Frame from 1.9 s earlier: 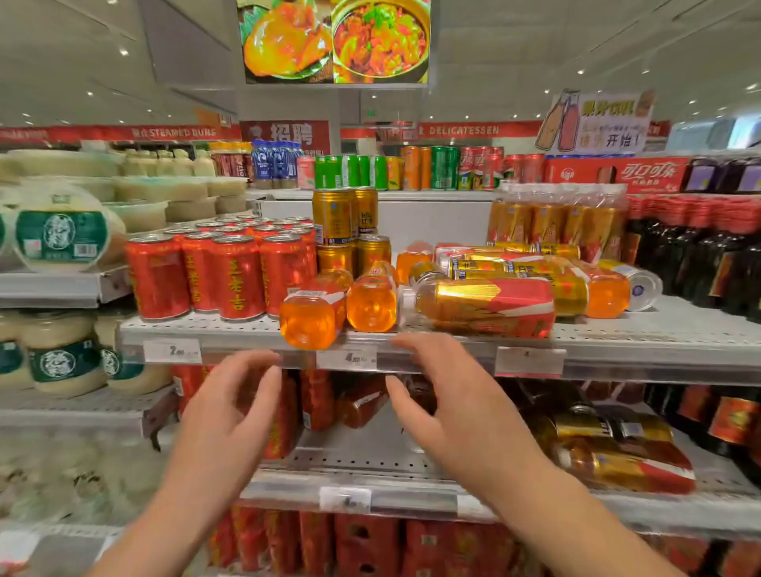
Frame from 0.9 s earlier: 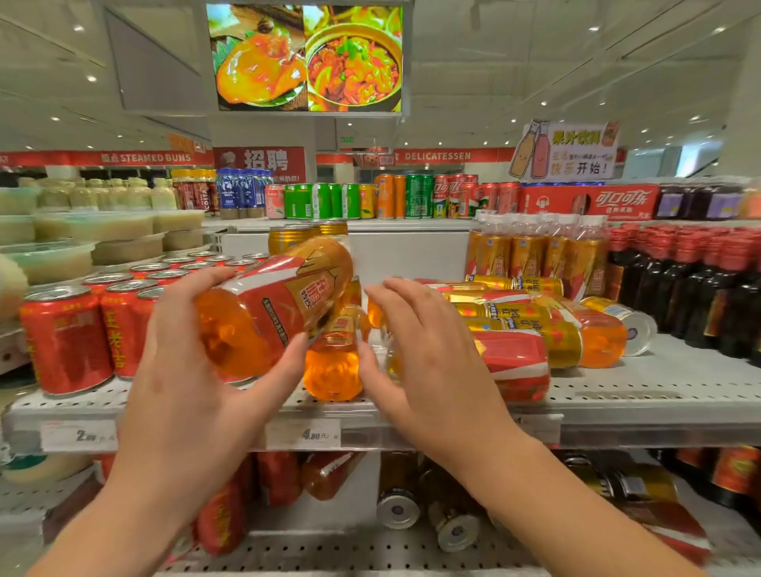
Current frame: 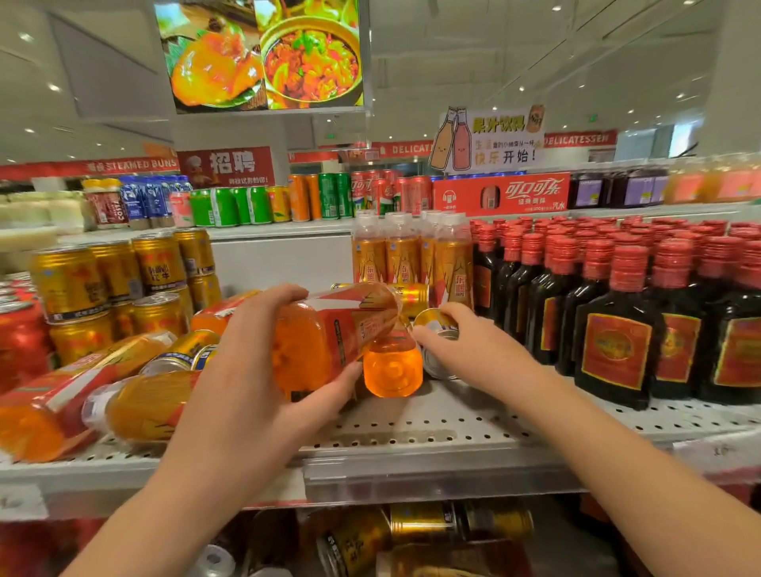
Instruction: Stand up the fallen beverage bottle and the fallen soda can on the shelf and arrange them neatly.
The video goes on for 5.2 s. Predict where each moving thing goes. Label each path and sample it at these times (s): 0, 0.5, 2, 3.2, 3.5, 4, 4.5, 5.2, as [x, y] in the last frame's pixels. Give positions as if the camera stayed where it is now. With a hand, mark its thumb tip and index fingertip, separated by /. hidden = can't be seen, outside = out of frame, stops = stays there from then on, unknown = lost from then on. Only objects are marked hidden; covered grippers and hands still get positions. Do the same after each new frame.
orange drink bottle: [333, 333] [422, 316] hidden [452, 337] stops
orange drink bottle: [77, 393] [77, 393] [102, 400] outside [18, 378] [315, 361] [481, 395] [516, 373]
gold Red Bull can: [438, 339] [545, 302] [30, 325] [114, 376] [116, 364] stops
left hand: [363, 378]/[310, 296] [460, 351]/[429, 263] [52, 447]/[41, 351] outside outside [196, 422]/[185, 315] [586, 501]/[515, 340] [460, 335]/[447, 294]
right hand: [413, 325]/[437, 302] [516, 318]/[542, 253] outside/[13, 289] [52, 385]/[89, 348] [31, 343]/[68, 292] [313, 296]/[312, 280] [512, 330]/[492, 327] [440, 286]/[428, 280]

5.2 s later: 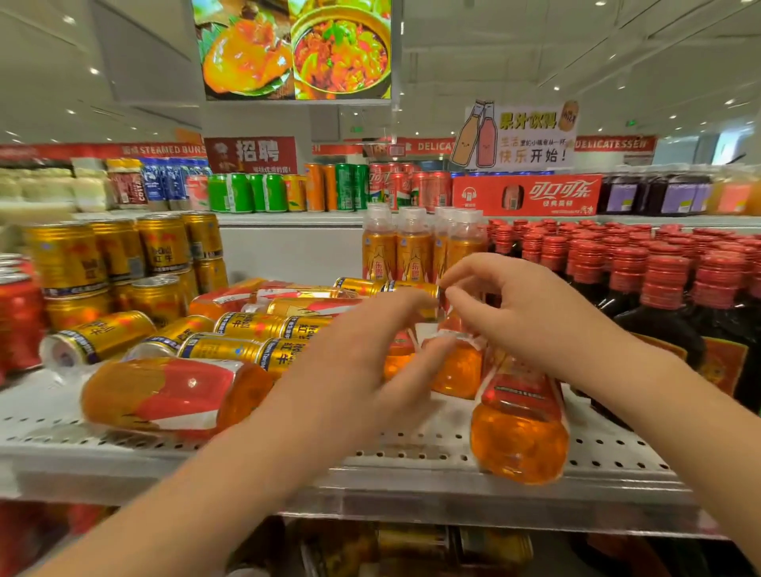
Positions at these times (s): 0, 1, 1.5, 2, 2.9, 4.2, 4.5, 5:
gold Red Bull can: [361, 288] [369, 297] [350, 260] [186, 262] [66, 386] [99, 387] [109, 375] [107, 389]
gold Red Bull can: [413, 297] [406, 297] [391, 262] [270, 242] [109, 295] [90, 312] [86, 330] [58, 353]
left hand: [461, 346]/[452, 298] [373, 288]/[364, 284] [351, 264]/[344, 244] [189, 267]/[178, 223] outside [44, 347]/[52, 316] [52, 352]/[73, 312] [23, 382]/[48, 351]
right hand: [446, 288]/[435, 280] [400, 316]/[393, 275] [383, 283]/[377, 235] [269, 272]/[260, 223] [114, 319]/[101, 263] [113, 332]/[69, 294] [117, 348]/[54, 312] [116, 336]/[52, 312]

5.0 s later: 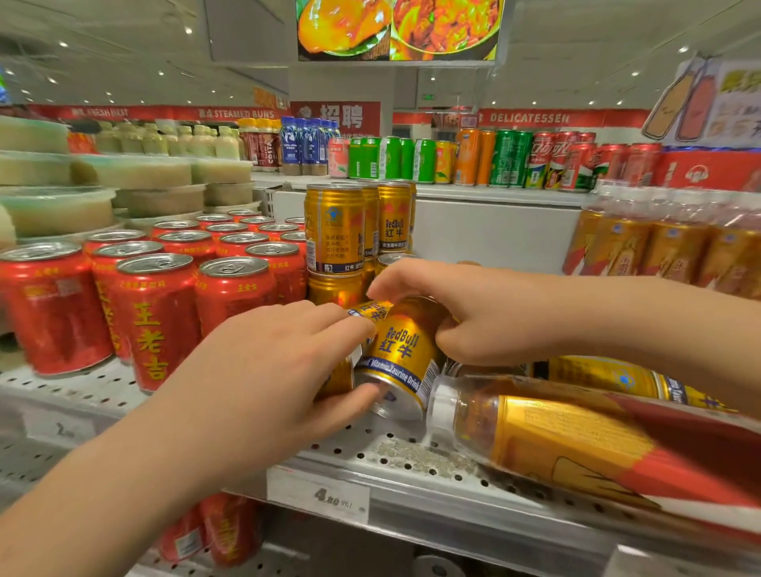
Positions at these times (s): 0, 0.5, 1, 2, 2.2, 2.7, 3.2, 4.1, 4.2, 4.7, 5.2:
gold Red Bull can: [337, 376] [331, 383] [332, 394] [239, 388] [239, 390] [295, 391] stops
gold Red Bull can: [402, 355] [388, 391] [388, 393] [428, 383] stops
orange drink bottle: [601, 446] [601, 446] [601, 446] outside outside [718, 274] [705, 278] [708, 310] [720, 310] [709, 310] [709, 310]
gold Red Bull can: [601, 376] [601, 376] [601, 376] [601, 376] [601, 376] [601, 376] [601, 376] [601, 376] [601, 376] [593, 392] [595, 406]
left hand: [383, 391]/[371, 347] [364, 392]/[324, 361] [367, 398]/[310, 362] [435, 393]/[382, 343] [445, 391]/[384, 333] [526, 382]/[503, 318] [690, 305]/[632, 280] [643, 288]/[608, 297] [646, 283]/[611, 297] [632, 441]/[632, 336] [595, 442]/[620, 342]
right hand: [440, 335]/[366, 297] [434, 352]/[365, 332] [462, 310]/[449, 287] outside outside [689, 300]/[712, 257] [681, 299]/[697, 261] [664, 290]/[672, 283] [670, 279]/[673, 269] outside/[692, 353] [695, 489]/[661, 348]

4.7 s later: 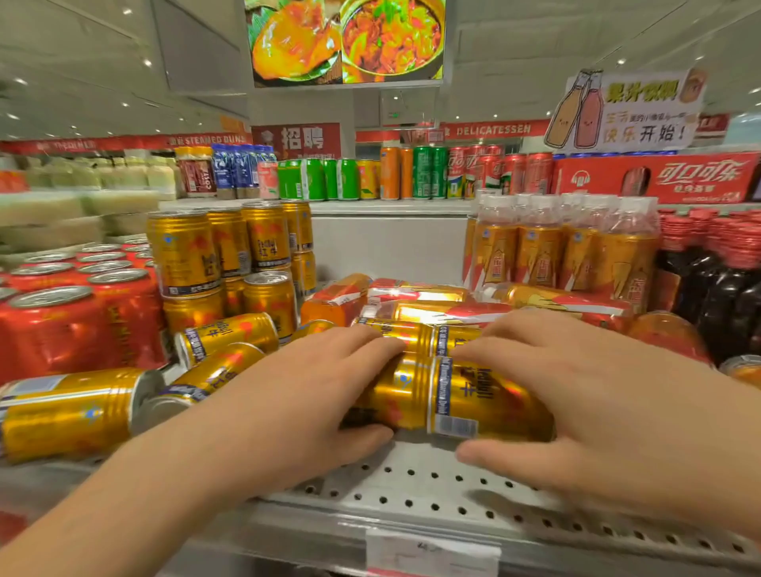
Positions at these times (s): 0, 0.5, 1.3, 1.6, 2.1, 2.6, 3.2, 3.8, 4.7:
gold Red Bull can: [386, 390] [385, 402] [324, 265] [336, 247] hidden hidden hidden hidden hidden
gold Red Bull can: [490, 402] [484, 415] [421, 366] [340, 410] [350, 395] [348, 392] [342, 384] [294, 386] [294, 386]
gold Red Bull can: [395, 335] [395, 335] [395, 335] [395, 335] [395, 335] [395, 335] [395, 335] [390, 350] [364, 336]
gold Red Bull can: [470, 339] [470, 339] [470, 339] [470, 339] [470, 339] [470, 339] [470, 339] [471, 360] [401, 395]
left hand: [403, 433]/[418, 335] [371, 436]/[399, 342] [334, 298]/[329, 236] [339, 270]/[329, 232] [343, 260]/[328, 248] [343, 273]/[328, 267] [358, 266]/[350, 266] [396, 312]/[394, 311] [367, 333]/[362, 321]
right hand: [465, 462]/[438, 347] [429, 471]/[421, 344] [384, 434]/[379, 308] [315, 456]/[290, 353] [324, 399]/[319, 351] [316, 419]/[318, 350] [344, 410]/[350, 340] [414, 375]/[402, 323] [364, 366]/[384, 342]

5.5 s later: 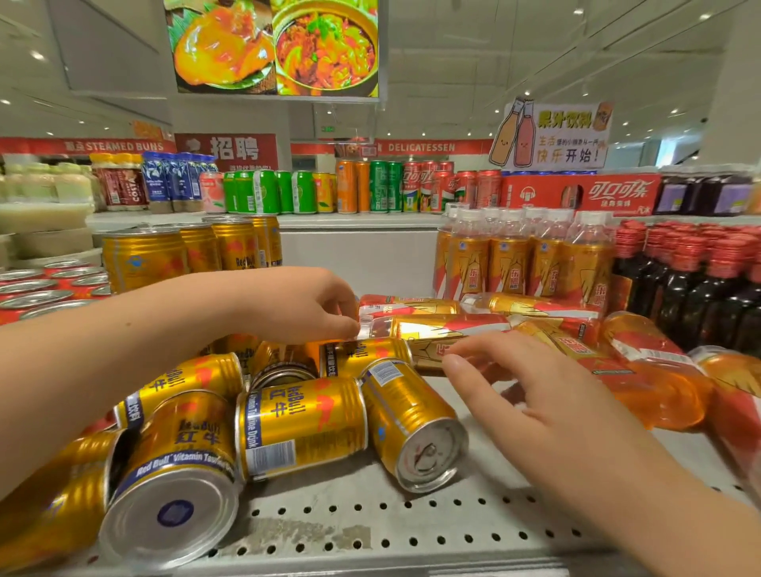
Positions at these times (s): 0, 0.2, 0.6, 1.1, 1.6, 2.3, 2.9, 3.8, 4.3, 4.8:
gold Red Bull can: [369, 357] [369, 357] [369, 357] [369, 357] [369, 357] [369, 357] [369, 357] [369, 357] [351, 350] [316, 335]
orange drink bottle: [438, 333] [454, 346] [467, 346] [504, 392] [534, 404] [534, 404] [534, 404] [534, 404] [519, 411] [541, 406]
orange drink bottle: [410, 308] [410, 308] [410, 308] [410, 308] [408, 314] [406, 322] [446, 310] [463, 326] stops
orange drink bottle: hidden hidden hidden hidden hidden [331, 318] [366, 309] [415, 325] [410, 320] [410, 320]
orange drink bottle: [583, 366] [557, 357] [570, 381] [576, 380] [583, 375] stops
left hand: [367, 324]/[362, 324] [440, 325]/[435, 302] [462, 369]/[464, 316] [462, 389]/[537, 353] [485, 360]/[526, 319] [363, 328]/[345, 309] [397, 314]/[366, 297] [430, 312]/[408, 296] [387, 350]/[377, 319] [342, 330]/[349, 303]
right hand: [456, 365]/[438, 358] [526, 340]/[502, 328] [662, 451]/[630, 400] [658, 392]/[625, 375] [593, 319]/[557, 306] [419, 331]/[415, 294] [430, 299]/[448, 285] [464, 299]/[462, 302] [464, 355]/[444, 356] [459, 451]/[427, 407]

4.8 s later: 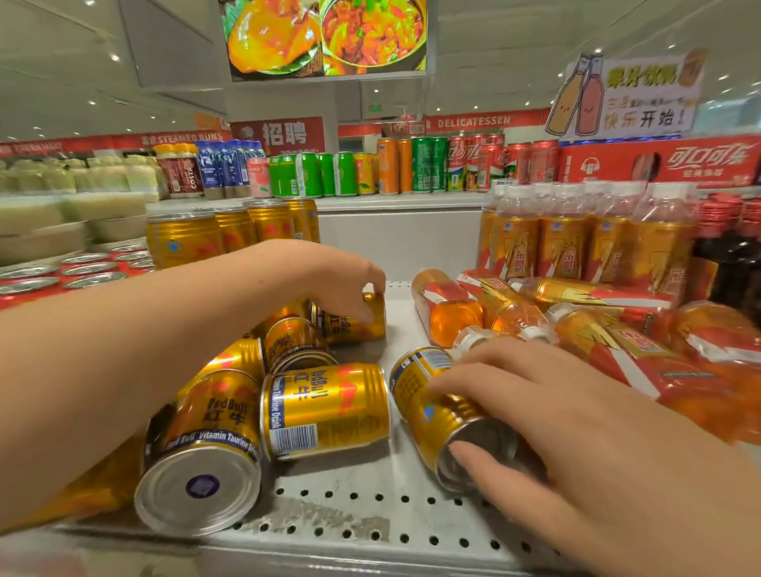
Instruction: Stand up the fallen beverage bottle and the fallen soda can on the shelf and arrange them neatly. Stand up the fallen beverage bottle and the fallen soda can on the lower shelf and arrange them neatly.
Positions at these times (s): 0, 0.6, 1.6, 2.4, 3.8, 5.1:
gold Red Bull can: [350, 319] [354, 325] hidden [393, 347] [393, 347] hidden
gold Red Bull can: [446, 414] [429, 410] [444, 404] stops
orange drink bottle: [586, 412] [626, 409] stops
left hand: [376, 315]/[384, 287] [384, 313]/[374, 290] [474, 320]/[459, 319] [476, 351]/[462, 339] outside outside
right hand: [487, 452]/[456, 401] [434, 442]/[398, 372] [564, 513]/[521, 460] [652, 547]/[614, 507] outside outside

